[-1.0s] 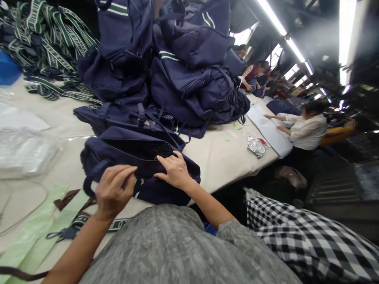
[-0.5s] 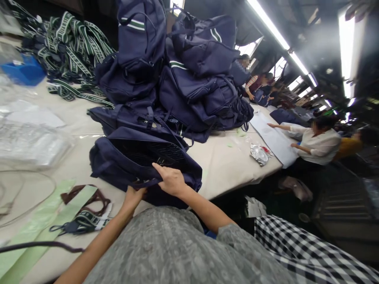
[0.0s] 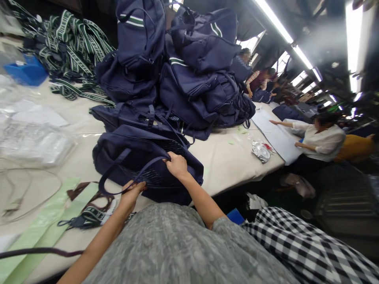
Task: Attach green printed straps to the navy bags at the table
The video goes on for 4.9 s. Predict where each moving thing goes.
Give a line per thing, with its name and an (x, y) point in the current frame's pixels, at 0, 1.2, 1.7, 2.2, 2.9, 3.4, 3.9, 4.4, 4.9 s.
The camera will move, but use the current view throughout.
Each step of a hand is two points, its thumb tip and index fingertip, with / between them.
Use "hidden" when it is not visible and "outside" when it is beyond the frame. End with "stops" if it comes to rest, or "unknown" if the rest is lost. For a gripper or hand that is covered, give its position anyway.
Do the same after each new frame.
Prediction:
navy duffel bag with green and white stripe: (148, 166) (141, 163) (144, 164) (147, 163) (147, 165) (147, 166) (146, 165) (146, 164) (143, 163)
right hand: (164, 160)/(166, 159) (157, 175)/(155, 167) (154, 171)/(154, 169) (149, 174)/(150, 165) (148, 176)/(149, 172) (149, 178)/(150, 174) (149, 178)/(150, 175) (148, 180)/(149, 176) (168, 167)/(165, 168)

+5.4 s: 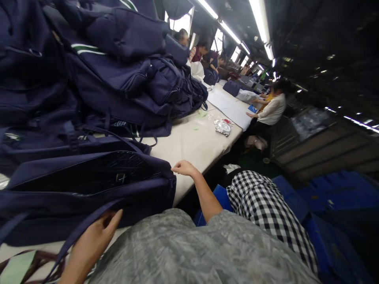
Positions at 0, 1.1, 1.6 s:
navy duffel bag with green and white stripe: (89, 197) (86, 197) (70, 204)
left hand: (125, 211)/(119, 219) (142, 216)/(140, 212) (131, 226)/(133, 222)
right hand: (171, 171)/(175, 174) (165, 193)/(167, 199) (163, 190)/(167, 200)

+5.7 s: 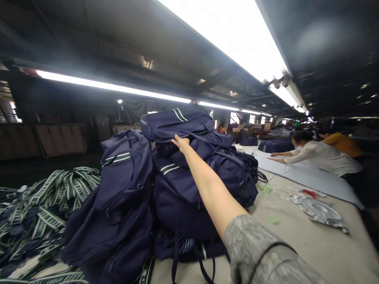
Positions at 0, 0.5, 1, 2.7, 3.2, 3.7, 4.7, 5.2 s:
navy duffel bag with green and white stripe: (178, 124) (180, 124) (188, 135) stops
right hand: (175, 135)/(177, 137) (179, 138)/(177, 142) (176, 230)/(175, 227) outside outside unknown

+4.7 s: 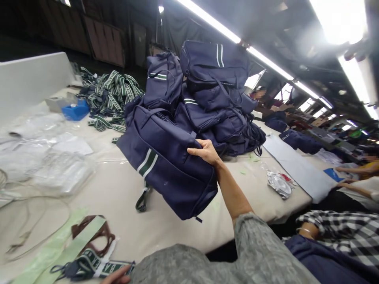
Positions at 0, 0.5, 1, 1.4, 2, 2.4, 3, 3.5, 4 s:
navy duffel bag with green and white stripe: (169, 162) (119, 126) (119, 139) (116, 140) (116, 145) (106, 158) stops
green printed strap: (143, 197) (143, 197) (143, 197) (148, 185) (139, 209) (152, 215) (157, 222) (136, 233) (140, 236)
white paper band: hidden (146, 190) (146, 190) (147, 190) (140, 213) (154, 220) (160, 239) (141, 238) (144, 226)
right hand: (189, 152)/(187, 148) (142, 122)/(145, 120) (143, 132)/(146, 127) (150, 146)/(143, 134) (158, 151)/(159, 144) (172, 203)/(160, 215) (164, 222)/(165, 205) (141, 252)/(143, 228) (147, 232)/(148, 231)

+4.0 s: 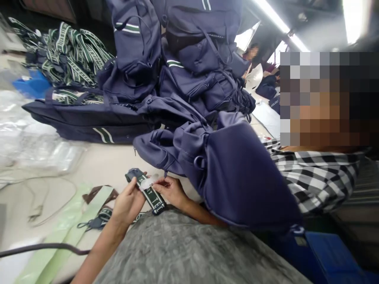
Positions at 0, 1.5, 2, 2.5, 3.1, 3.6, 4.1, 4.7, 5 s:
green printed strap: (146, 191) (153, 195) (152, 198) (155, 193) (159, 185) (167, 171) (148, 178) (78, 104) (120, 107)
white paper band: (148, 182) (153, 184) (160, 189) (187, 179) (187, 192) (189, 195) (183, 191) hidden hidden
left hand: (139, 175)/(146, 173) (148, 181)/(147, 177) (148, 186)/(149, 184) unknown

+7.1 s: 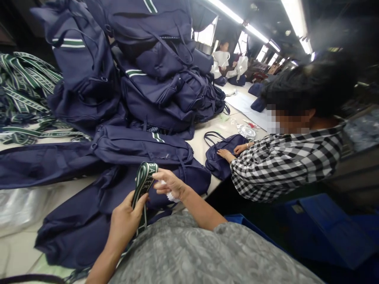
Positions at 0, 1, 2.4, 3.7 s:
green printed strap: (142, 191) (131, 207) (146, 206) (147, 201)
white paper band: (172, 196) (162, 194) (134, 195) (137, 196)
left hand: (148, 195)/(145, 195) (138, 205)/(138, 200) (145, 208)/(145, 205) (144, 204)/(143, 200)
right hand: (151, 176)/(153, 178) (156, 182)/(153, 175) (146, 209)/(147, 209) (150, 192)/(148, 201)

